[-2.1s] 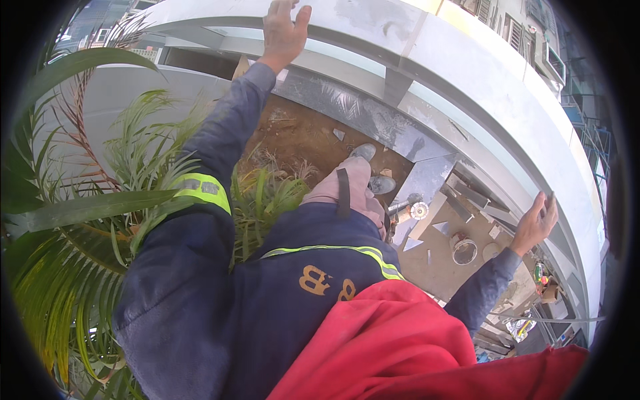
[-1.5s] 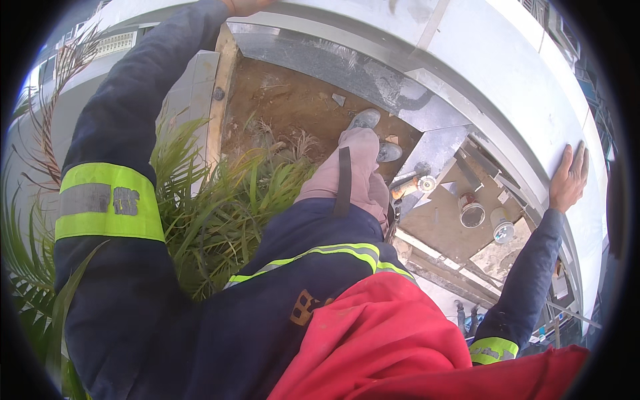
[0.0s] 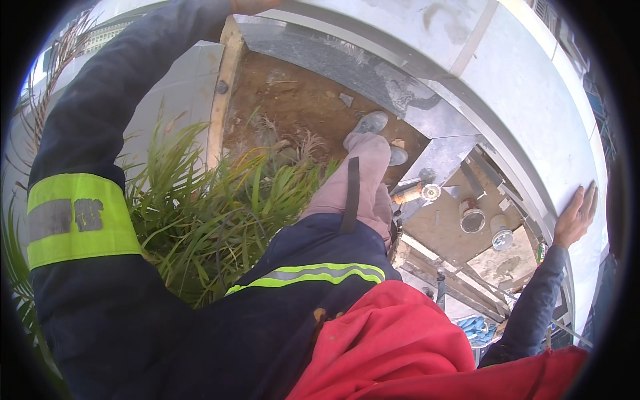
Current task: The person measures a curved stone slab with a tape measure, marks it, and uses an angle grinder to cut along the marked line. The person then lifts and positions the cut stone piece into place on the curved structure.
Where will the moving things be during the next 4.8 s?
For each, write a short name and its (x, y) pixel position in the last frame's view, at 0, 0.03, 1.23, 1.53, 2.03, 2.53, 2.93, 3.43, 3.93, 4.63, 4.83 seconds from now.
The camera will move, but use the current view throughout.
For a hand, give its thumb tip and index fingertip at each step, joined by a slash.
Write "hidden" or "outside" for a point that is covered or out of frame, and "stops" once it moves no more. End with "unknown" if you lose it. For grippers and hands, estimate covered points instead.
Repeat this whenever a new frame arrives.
right hand: (583, 189)/(595, 181) (583, 189)/(595, 181) (580, 185)/(592, 187) (587, 183)/(590, 186) (590, 197)/(586, 195) (586, 204)/(584, 195) (585, 184)/(585, 178) (586, 178)/(586, 173) (583, 186)/(584, 181) (585, 182)/(584, 176) (586, 181)/(585, 175)

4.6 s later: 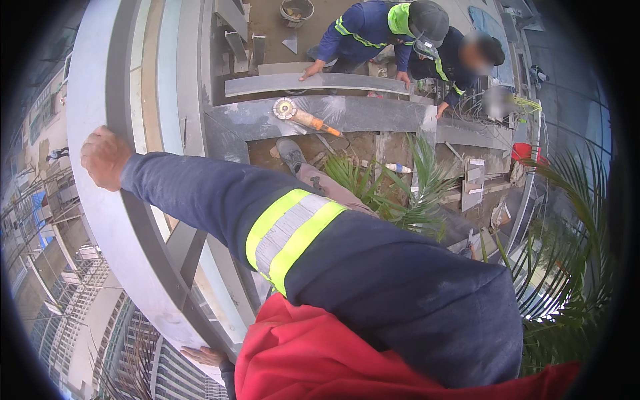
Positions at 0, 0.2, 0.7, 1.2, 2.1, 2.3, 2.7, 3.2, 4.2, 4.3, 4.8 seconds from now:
right hand: (90, 169)/(92, 165) (89, 169)/(90, 165) (90, 166)/(92, 163) (89, 171)/(90, 165) (316, 141)/(325, 135) (299, 143)/(306, 136) (282, 156)/(288, 146) (298, 149)/(305, 141) (293, 155)/(297, 142) (293, 157)/(296, 142) (281, 160)/(284, 146)

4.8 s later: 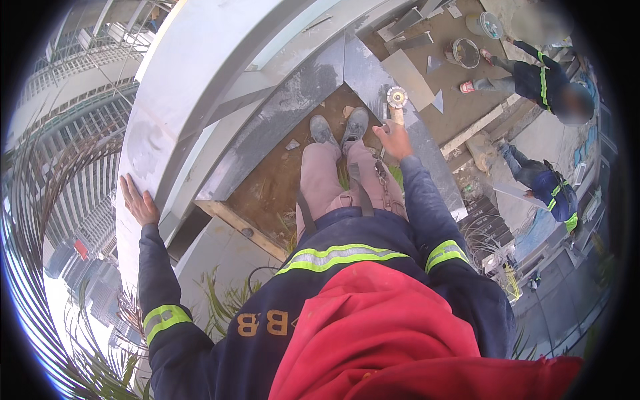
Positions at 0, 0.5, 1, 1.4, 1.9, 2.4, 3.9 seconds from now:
long grey granite slab with mitred end: (275, 122) (275, 122) (275, 122) (275, 122) (298, 98) (298, 99) (279, 92)
left hand: (144, 191)/(125, 176) (143, 194)/(125, 178) (145, 212)/(134, 221) (281, 127)/(269, 128) (288, 86)/(269, 96) (290, 83)/(278, 94) (284, 79)/(270, 89)
right hand: (375, 128)/(384, 122) (363, 137)/(371, 132) (344, 138)/(350, 139) (326, 111)/(335, 112) (325, 89)/(328, 95) (324, 89)/(331, 94) (321, 89)/(320, 91)

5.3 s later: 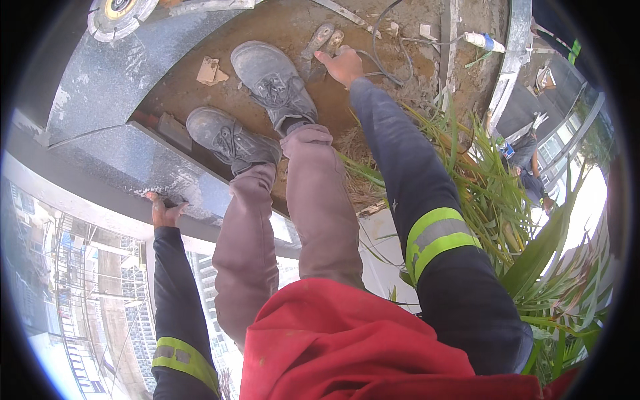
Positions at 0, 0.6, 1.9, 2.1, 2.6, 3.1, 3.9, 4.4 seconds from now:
long grey granite slab with mitred end: (165, 180) (163, 174) (174, 170) (173, 175) (172, 174) (168, 169) (175, 173) (171, 182)
muddy oblong stone chunk: (322, 40) (329, 31) (172, 117) (160, 117) (351, 32) (383, 41) outside hidden
right hand: (314, 53)/(338, 54) (312, 38)/(336, 32) (165, 119)/(164, 110) (169, 120)/(165, 105) (332, 40)/(349, 39) (372, 41)/(387, 37) unknown

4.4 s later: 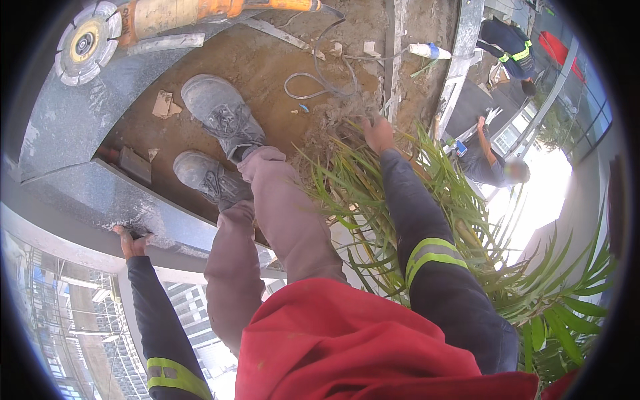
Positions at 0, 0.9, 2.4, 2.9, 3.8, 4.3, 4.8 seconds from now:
long grey granite slab with mitred end: (135, 212) (126, 208) (146, 222) (136, 212) (134, 205) (128, 209) (131, 204)
small pale stone chip: (372, 48) (343, 51) hidden hidden hidden hidden hidden
small grey stone block: hidden hidden hidden hidden (152, 155) (130, 157) (129, 155)
left hand: (111, 227)/(129, 229) (114, 224)/(131, 228) (117, 214)/(134, 213) (123, 207)/(140, 209) (114, 222)/(133, 225) (115, 227)/(132, 228) (117, 224)/(131, 223)
right hand: (363, 116)/(368, 112) (332, 54)/(346, 47) (234, 204)/(236, 202) (234, 192)/(238, 191) (150, 162)/(155, 145) (127, 159)/(125, 152) (123, 157)/(120, 153)

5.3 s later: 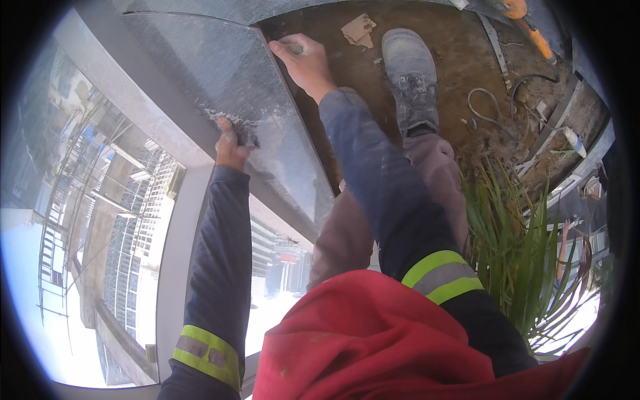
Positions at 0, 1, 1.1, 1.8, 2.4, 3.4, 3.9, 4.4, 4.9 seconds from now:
orange angle grinder: (520, 15) (520, 15) (520, 15) (520, 15) (520, 15) (529, 38) outside outside (281, 361)
long grey granite slab with mitred end: (250, 105) (266, 113) (261, 111) (263, 120) (267, 86) (318, 100) stops
small grey stone block: (291, 47) (296, 37) (299, 35) hidden hidden hidden hidden hidden hidden
left hand: (218, 115)/(232, 123) (274, 47)/(265, 51) (269, 47)/(263, 49) (281, 49)/(275, 42) (266, 86)/(242, 125) (333, 275)/(327, 263) outside outside (276, 384)/(270, 361)
right hand: (273, 44)/(279, 45) (290, 34)/(296, 37) (287, 35)/(295, 38) (321, 31)/(321, 30) (463, 94)/(465, 81) (546, 97)/(541, 74) outside outside (307, 380)/(279, 352)

